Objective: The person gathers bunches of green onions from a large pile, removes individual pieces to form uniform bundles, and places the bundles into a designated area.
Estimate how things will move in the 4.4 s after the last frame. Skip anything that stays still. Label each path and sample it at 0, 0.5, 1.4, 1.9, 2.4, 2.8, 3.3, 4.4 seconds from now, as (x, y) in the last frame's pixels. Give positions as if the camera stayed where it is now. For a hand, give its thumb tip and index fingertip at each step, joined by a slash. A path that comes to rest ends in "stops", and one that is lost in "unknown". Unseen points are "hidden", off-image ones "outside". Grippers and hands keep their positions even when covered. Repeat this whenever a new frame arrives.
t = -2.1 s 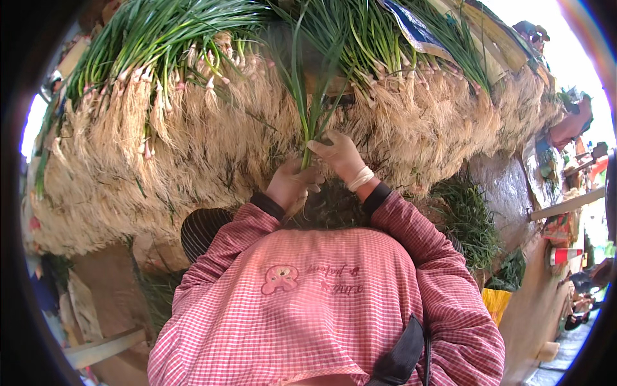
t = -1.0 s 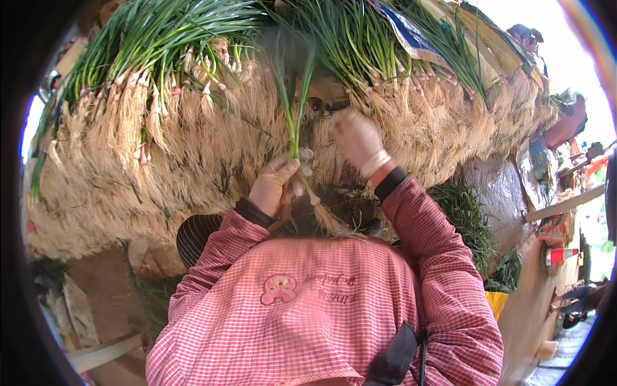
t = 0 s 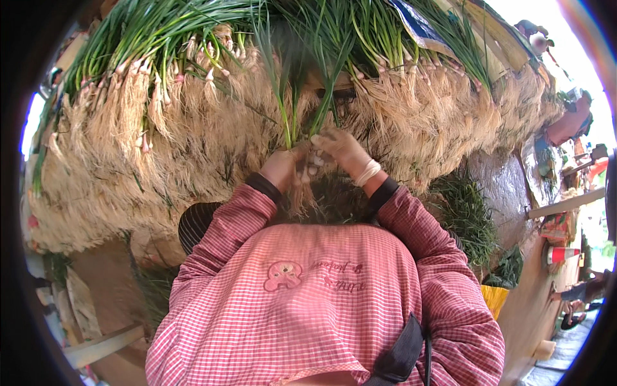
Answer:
bunch of green onions: (290, 125) (291, 125) (277, 131) (252, 113) (240, 85) (276, 99) (280, 131) (311, 137)
thin green onion: hidden hidden hidden hidden (472, 160) (374, 111) hidden hidden
left hand: (306, 141)/(317, 150) (304, 146)/(310, 151) (285, 148)/(284, 161) (261, 147)/(264, 148) (240, 119)/(248, 117) (288, 138)/(294, 143) (283, 166)/(293, 175) (312, 171)/(325, 161)
right hand: (317, 135)/(317, 135) (331, 143)/(323, 151) (327, 217)/(328, 217) (323, 218)/(323, 217) (486, 195)/(476, 183) (340, 143)/(341, 139) (336, 152)/(341, 152) (405, 169)/(411, 165)

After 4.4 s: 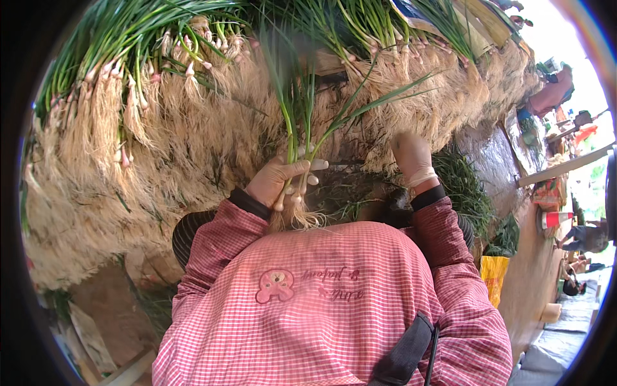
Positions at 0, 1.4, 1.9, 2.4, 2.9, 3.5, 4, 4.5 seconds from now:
bunch of green onions: (300, 125) (254, 83) (263, 93) (283, 95) (285, 102) (261, 96) (257, 106) (258, 107)
green onion: hidden (336, 42) (316, 60) (302, 74) (307, 82) hidden hidden hidden
green onion: hidden hidden hidden hidden hidden (321, 69) (289, 94) (281, 95)
left hand: (307, 160)/(316, 148) (273, 122)/(279, 115) (291, 118)/(303, 116) (307, 135)/(309, 130) (307, 138)/(310, 141) (273, 118)/(287, 119) (279, 124)/(286, 125) (285, 124)/(291, 126)
right hand: (394, 147)/(399, 143) (353, 68)/(362, 60) (321, 106)/(313, 98) (301, 92)/(306, 99) (301, 113)/(313, 118) (334, 146)/(338, 137) (297, 140)/(303, 132) (286, 123)/(292, 118)

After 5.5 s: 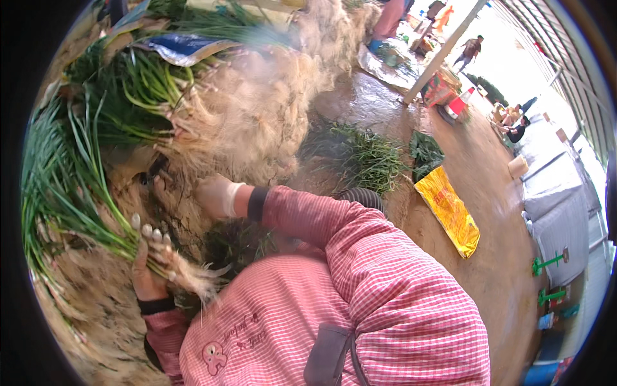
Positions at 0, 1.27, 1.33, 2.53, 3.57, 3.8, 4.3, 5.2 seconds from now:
bunch of green onions: (101, 227) (110, 216) (111, 217) (121, 224) (125, 229) (130, 222) (130, 220) (107, 218)
green onion: hidden (156, 118) (151, 120) (128, 200) (140, 213) hidden hidden hidden
left hand: (143, 241)/(145, 219) (130, 220)/(133, 207) (131, 224)/(135, 211) (145, 232)/(153, 222) (143, 244)/(159, 231) (151, 244)/(166, 240) (163, 244)/(168, 237) (142, 234)/(146, 225)
right hand: (192, 212)/(189, 195) (182, 130)/(182, 124) (175, 135)/(176, 130) (158, 220)/(166, 208) (181, 203)/(176, 183) (166, 250)/(162, 231) (150, 180)/(156, 174) (180, 128)/(185, 115)

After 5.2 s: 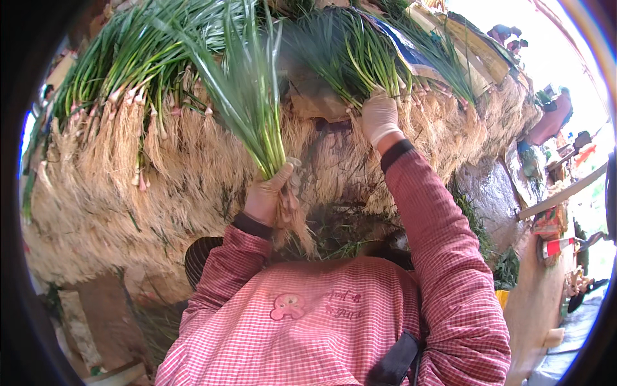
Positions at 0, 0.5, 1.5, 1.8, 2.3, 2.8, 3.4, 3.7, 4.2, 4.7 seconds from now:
bunch of green onions: (263, 133) (254, 140) (264, 149) (262, 147) (267, 154) (272, 154) (278, 158) (265, 149) (267, 148) (274, 151)
green onion: (353, 98) (315, 112) (287, 142) (286, 145) (290, 146) (295, 152) hidden hidden hidden hidden
left hand: (289, 169)/(294, 165) (281, 172)/(285, 159) (291, 178)/(292, 183) (287, 176)/(288, 176) (274, 184)/(285, 188) (289, 180)/(300, 181) (300, 190)/(306, 190) (291, 181)/(293, 166) (294, 180)/(295, 176) (298, 181)/(302, 183)
right hand: (360, 114)/(369, 106) (323, 146)/(333, 143) (292, 135)/(287, 141) (301, 140)/(293, 144) (286, 163)/(277, 162) (304, 167)/(303, 156) (323, 172)/(324, 164) (342, 144)/(351, 138) (306, 183)/(305, 175) (331, 184)/(328, 177)

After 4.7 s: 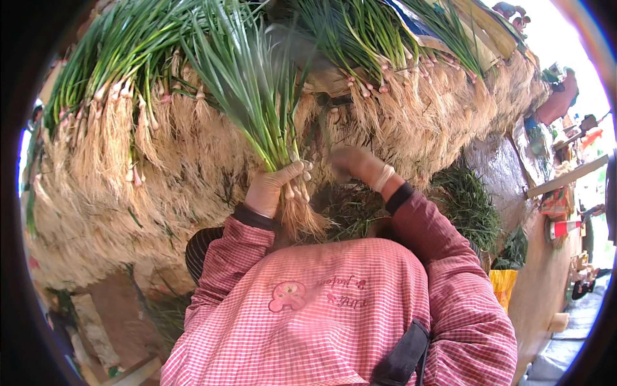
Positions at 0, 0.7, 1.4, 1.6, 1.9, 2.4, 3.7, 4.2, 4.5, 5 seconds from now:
bunch of green onions: (271, 130) (268, 132) (269, 133) (267, 131) (255, 137) (244, 123) (244, 125) (227, 126) (227, 128) (256, 124)
left hand: (299, 160)/(303, 161) (293, 164)/(296, 158) (287, 165)/(298, 170) (288, 168)/(297, 172) (272, 176)/(283, 161) (281, 159)/(283, 136) (259, 159)/(272, 145) (254, 160)/(256, 131) (253, 160)/(255, 129) (281, 154)/(294, 138)
right hand: (335, 160)/(331, 154) (349, 97)/(342, 94) (339, 131)/(340, 116) (318, 93)/(314, 98) (399, 70)/(397, 73) (361, 87)/(361, 84) (360, 137)/(360, 135) (325, 105)/(328, 107) (318, 109)/(318, 109) (301, 168)/(310, 168)

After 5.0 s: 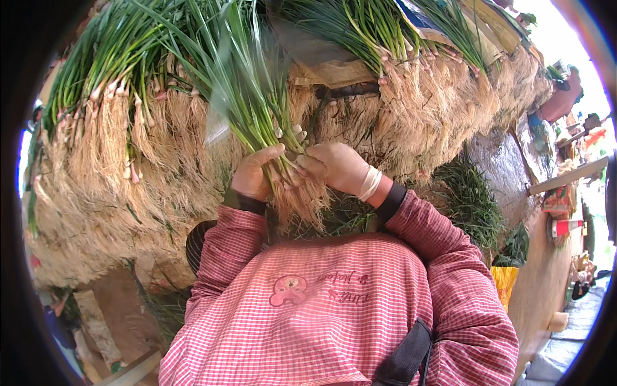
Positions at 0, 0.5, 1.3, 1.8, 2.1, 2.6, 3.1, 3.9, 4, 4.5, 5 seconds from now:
bunch of green onions: (255, 118) (256, 121) (264, 130) (273, 109) (301, 86) (294, 92) (299, 104) (254, 90) (250, 83) (249, 94) (254, 101)
green onion: hidden hidden hidden hidden hidden hidden hidden hidden hidden (345, 42) (302, 87)
left hand: (281, 148)/(294, 132) (278, 146)/(293, 136) (287, 155)/(297, 141) (305, 138)/(307, 131) (339, 110)/(346, 112) (325, 126)/(331, 123) (329, 138)/(333, 136) (289, 124)/(295, 116) (283, 116)/(291, 114) (275, 123)/(287, 102) (289, 132)/(300, 127)
right hand: (302, 163)/(310, 163) (354, 117)/(359, 113) (348, 174)/(350, 164) (494, 154)/(474, 136) (377, 201)/(370, 191) (383, 189)/(380, 186) (353, 165)/(352, 166) (383, 167)/(381, 161) (375, 125)/(370, 114) (355, 74)/(358, 72) (306, 142)/(317, 131)

